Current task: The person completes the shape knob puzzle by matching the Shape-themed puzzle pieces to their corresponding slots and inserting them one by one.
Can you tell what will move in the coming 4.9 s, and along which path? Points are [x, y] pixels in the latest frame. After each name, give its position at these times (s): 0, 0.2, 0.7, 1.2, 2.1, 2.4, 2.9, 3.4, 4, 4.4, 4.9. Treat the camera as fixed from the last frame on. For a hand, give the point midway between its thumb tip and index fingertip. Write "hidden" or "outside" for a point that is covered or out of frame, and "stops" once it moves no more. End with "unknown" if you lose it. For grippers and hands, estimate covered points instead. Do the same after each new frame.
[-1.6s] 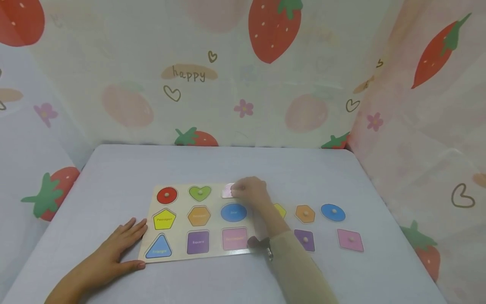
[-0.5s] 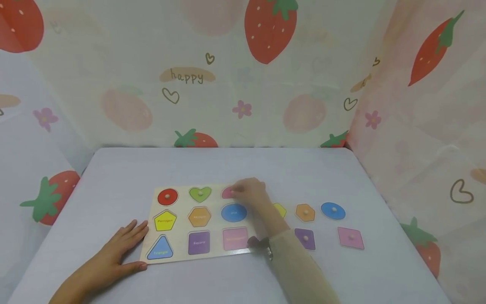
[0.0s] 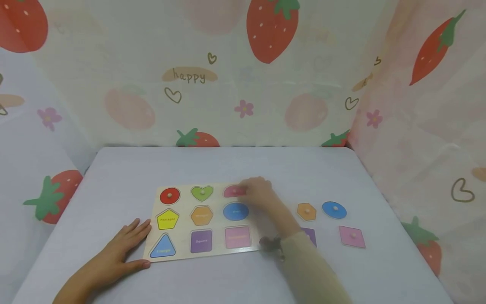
yellow pentagon puzzle piece: [280, 209] [280, 209] [280, 209] [280, 209] [278, 210] [278, 210] [276, 207] [265, 198] [230, 194] [203, 195] [178, 200]
right hand: [236, 189] [243, 191] [266, 198] [275, 201] [274, 204] [273, 206] [272, 202] [260, 195] [230, 191] [206, 190] [182, 196]

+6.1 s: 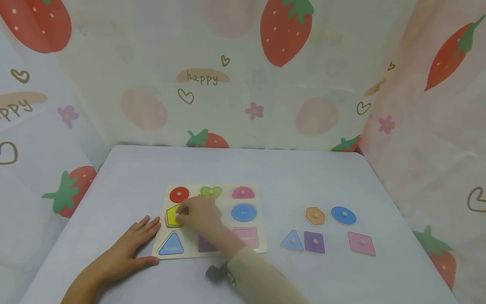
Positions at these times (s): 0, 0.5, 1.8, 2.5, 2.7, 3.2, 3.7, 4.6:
right hand: [180, 211] [179, 211] [177, 210] [177, 209] [176, 208] [185, 204] [207, 207] [256, 207]

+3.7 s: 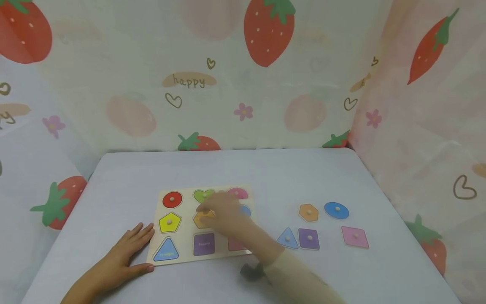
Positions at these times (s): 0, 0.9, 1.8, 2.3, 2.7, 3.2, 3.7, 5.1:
orange hexagon puzzle piece: [309, 213] [309, 213] [309, 213] [309, 213] [309, 213] [308, 212] [308, 213] [296, 206]
right hand: [200, 211] [250, 207] [283, 201] [296, 202] [299, 204] [301, 208] [301, 207] [289, 203]

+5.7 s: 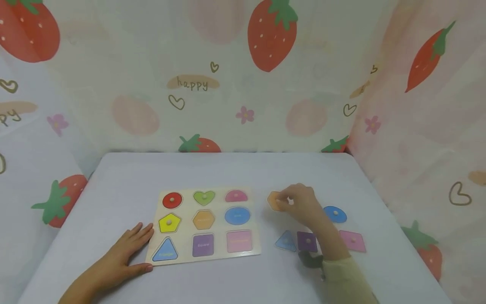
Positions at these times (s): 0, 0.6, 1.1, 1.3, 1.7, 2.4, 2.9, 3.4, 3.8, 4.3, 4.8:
orange hexagon puzzle piece: [278, 201] [252, 200] [231, 200] [222, 203] [213, 210] [208, 216] [204, 218] stops
right hand: [272, 197] [248, 197] [230, 198] [220, 200] [213, 208] [207, 213] [204, 214] stops

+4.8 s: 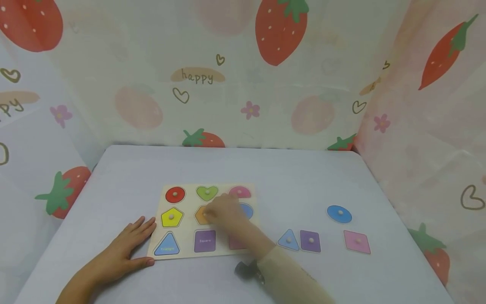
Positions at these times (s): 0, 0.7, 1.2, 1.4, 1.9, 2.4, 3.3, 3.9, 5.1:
right hand: [208, 212] [221, 210] [253, 207] [264, 207] [284, 200] [304, 196] [326, 203] [331, 208] [327, 205]

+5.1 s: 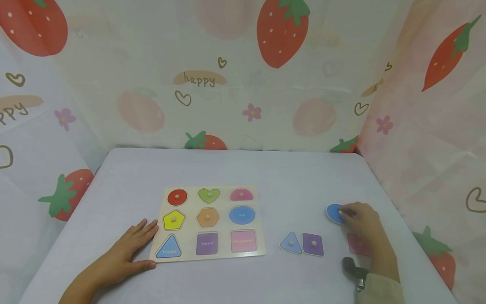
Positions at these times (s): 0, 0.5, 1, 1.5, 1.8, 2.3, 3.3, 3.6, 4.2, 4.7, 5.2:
blue oval puzzle piece: [339, 214] [314, 204] [288, 196] [264, 195] [256, 201] [247, 209] [243, 214] stops
right hand: [330, 207] [308, 199] [284, 192] [262, 192] [255, 197] [245, 203] [241, 209] stops

